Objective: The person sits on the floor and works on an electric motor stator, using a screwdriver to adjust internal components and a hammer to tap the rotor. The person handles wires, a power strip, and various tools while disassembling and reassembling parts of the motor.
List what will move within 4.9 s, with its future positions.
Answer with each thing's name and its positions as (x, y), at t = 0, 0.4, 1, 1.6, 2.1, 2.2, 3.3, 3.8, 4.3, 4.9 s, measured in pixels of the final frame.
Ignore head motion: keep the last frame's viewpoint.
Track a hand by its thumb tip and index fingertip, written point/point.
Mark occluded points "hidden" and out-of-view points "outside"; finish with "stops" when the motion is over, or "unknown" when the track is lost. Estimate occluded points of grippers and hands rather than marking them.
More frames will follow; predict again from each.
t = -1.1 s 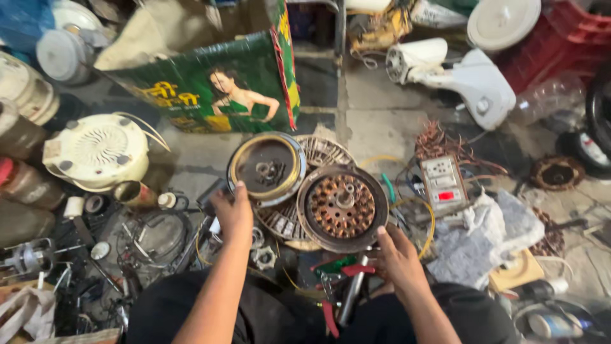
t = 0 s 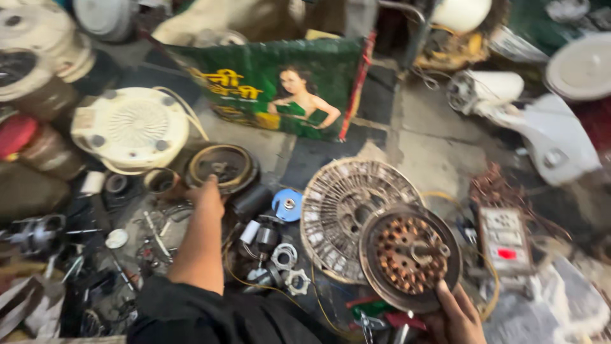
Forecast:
copper-wound motor stator in round housing: (411, 256) (405, 252) (388, 236) (363, 213) (366, 211) (367, 211) (374, 202) (374, 202) (377, 213) (380, 221)
left hand: (212, 175)/(203, 183) (261, 180)/(248, 169) (458, 243)/(455, 236) (410, 211)/(404, 204) (394, 205)/(403, 188) (396, 202)/(404, 188) (330, 264)/(325, 245) (269, 215)/(265, 207) (398, 210)/(386, 183) (400, 193)/(399, 227)
right hand: (443, 280)/(436, 269) (451, 290)/(432, 280) (445, 299)/(429, 296) (419, 325)/(418, 314) (428, 317)/(431, 306) (425, 318)/(428, 307) (399, 309)/(404, 295) (386, 309)/(389, 283) (362, 296)/(372, 270) outside/(564, 329)

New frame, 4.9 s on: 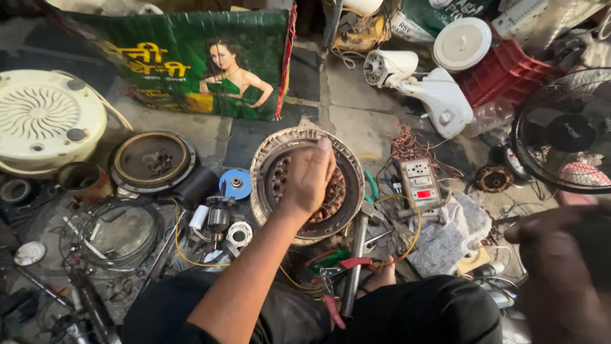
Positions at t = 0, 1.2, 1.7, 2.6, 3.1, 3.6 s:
copper-wound motor stator in round housing: (310, 187) (301, 178) (310, 178) (296, 178) (280, 180) (296, 187)
short steel pipe: hidden hidden hidden (402, 240) (396, 237) (383, 248)
left hand: (321, 142)/(325, 176) (315, 144)/(320, 173) (327, 145)/(329, 170) (331, 149)/(325, 149) (258, 182)/(251, 176) (322, 172)/(313, 149)
right hand: (439, 248)/(450, 231) (465, 269)/(471, 231) (387, 265)/(416, 243) (392, 258)/(400, 252) (386, 251)/(391, 250) (371, 266)/(386, 256)

